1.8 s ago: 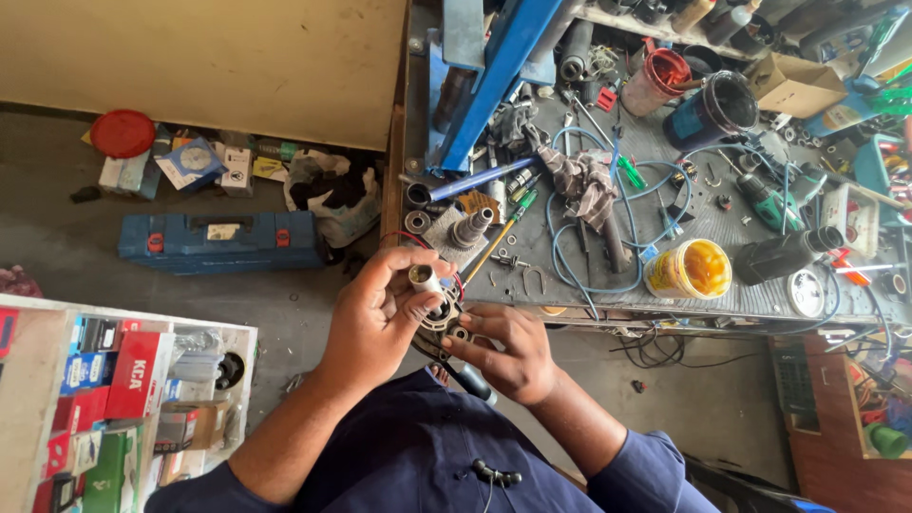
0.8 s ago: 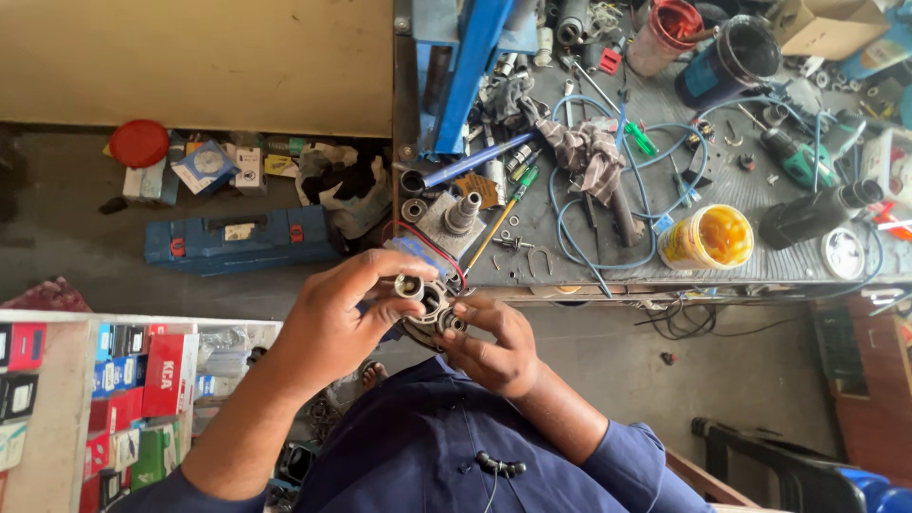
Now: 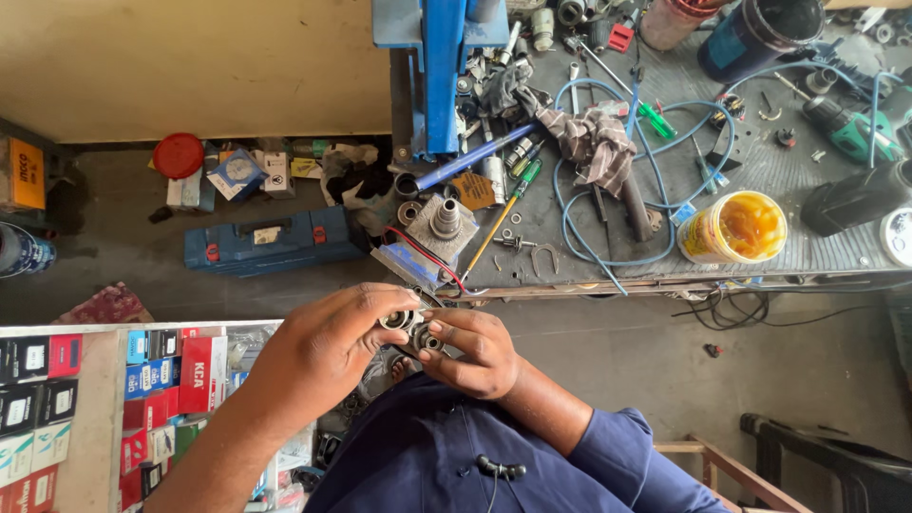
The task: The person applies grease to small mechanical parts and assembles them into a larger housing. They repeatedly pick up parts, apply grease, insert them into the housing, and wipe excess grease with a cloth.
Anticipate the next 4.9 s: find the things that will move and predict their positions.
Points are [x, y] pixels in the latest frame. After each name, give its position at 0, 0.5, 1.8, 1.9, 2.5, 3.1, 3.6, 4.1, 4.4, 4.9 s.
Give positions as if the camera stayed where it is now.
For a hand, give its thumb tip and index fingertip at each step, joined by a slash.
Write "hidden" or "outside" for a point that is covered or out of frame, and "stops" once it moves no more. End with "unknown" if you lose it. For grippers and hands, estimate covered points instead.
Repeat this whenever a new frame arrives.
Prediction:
left hand: [387, 330]/[405, 297] [388, 319]/[388, 284] [400, 329]/[403, 295] [406, 340]/[379, 276] [416, 338]/[381, 278] [419, 338]/[370, 290] [419, 343]/[363, 288] [417, 328]/[348, 282] stops
right hand: [417, 356]/[424, 353] [419, 358]/[425, 354] [416, 357]/[417, 350] [413, 359]/[416, 351] [425, 361]/[422, 348] [423, 358]/[433, 335] [416, 347]/[434, 310] [414, 344]/[437, 313] [415, 346]/[432, 313] [405, 343]/[435, 323]

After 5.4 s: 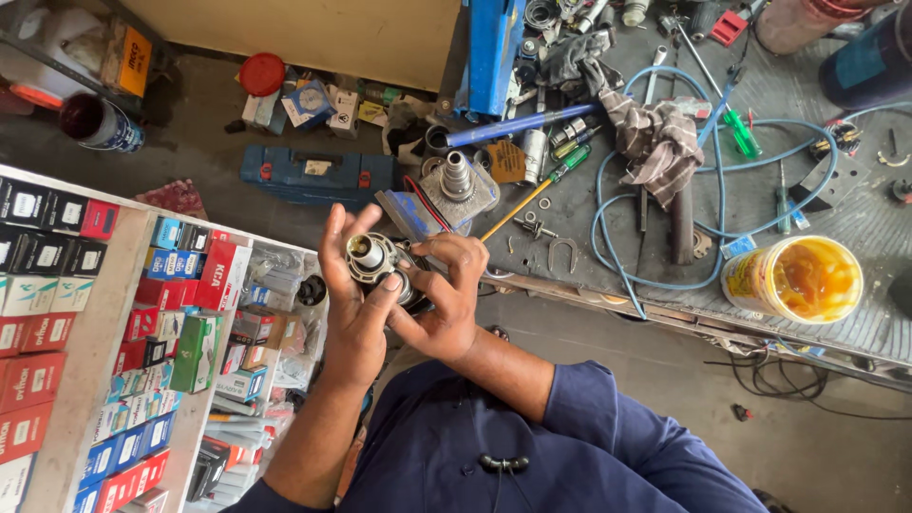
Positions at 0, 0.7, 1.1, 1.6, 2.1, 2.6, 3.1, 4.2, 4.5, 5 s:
left hand: [392, 281]/[338, 211] [386, 279]/[349, 214] [386, 282]/[343, 215] [386, 282]/[357, 217] [392, 289]/[373, 210] [391, 286]/[378, 204] [391, 287]/[367, 204] [397, 283]/[361, 203] [414, 279]/[365, 205] [400, 278]/[383, 230]
right hand: [384, 303]/[406, 272] [374, 296]/[409, 277] [373, 296]/[408, 274] [377, 302]/[411, 278] [374, 288]/[410, 283] [375, 285]/[407, 281] [375, 283]/[409, 283] [422, 297]/[446, 222] [435, 317]/[422, 268] [334, 321]/[288, 367]

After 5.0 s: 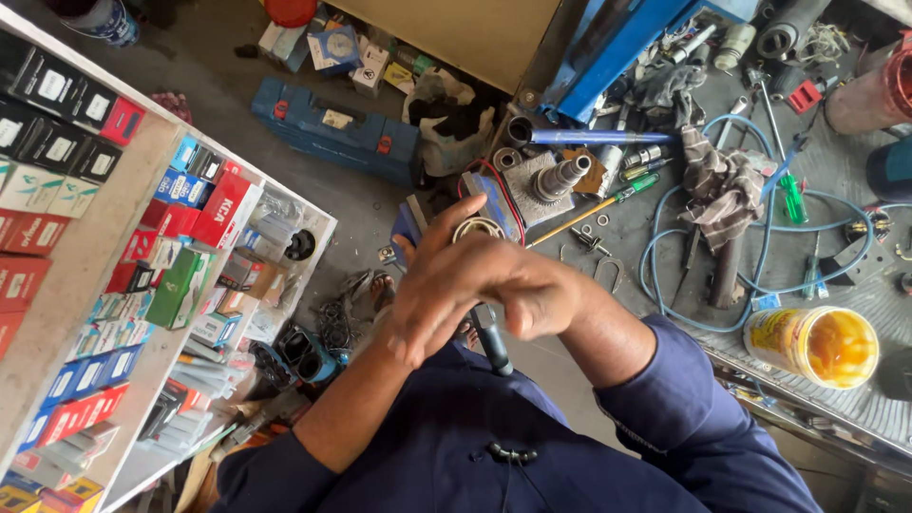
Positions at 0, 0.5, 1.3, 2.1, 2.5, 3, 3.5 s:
left hand: [485, 267]/[479, 216] [485, 245]/[476, 205] [488, 270]/[484, 200] [486, 271]/[463, 190] [487, 271]/[465, 191] stops
right hand: [530, 318]/[418, 346] [531, 328]/[419, 359] [471, 288]/[504, 267] [466, 271]/[509, 273] stops

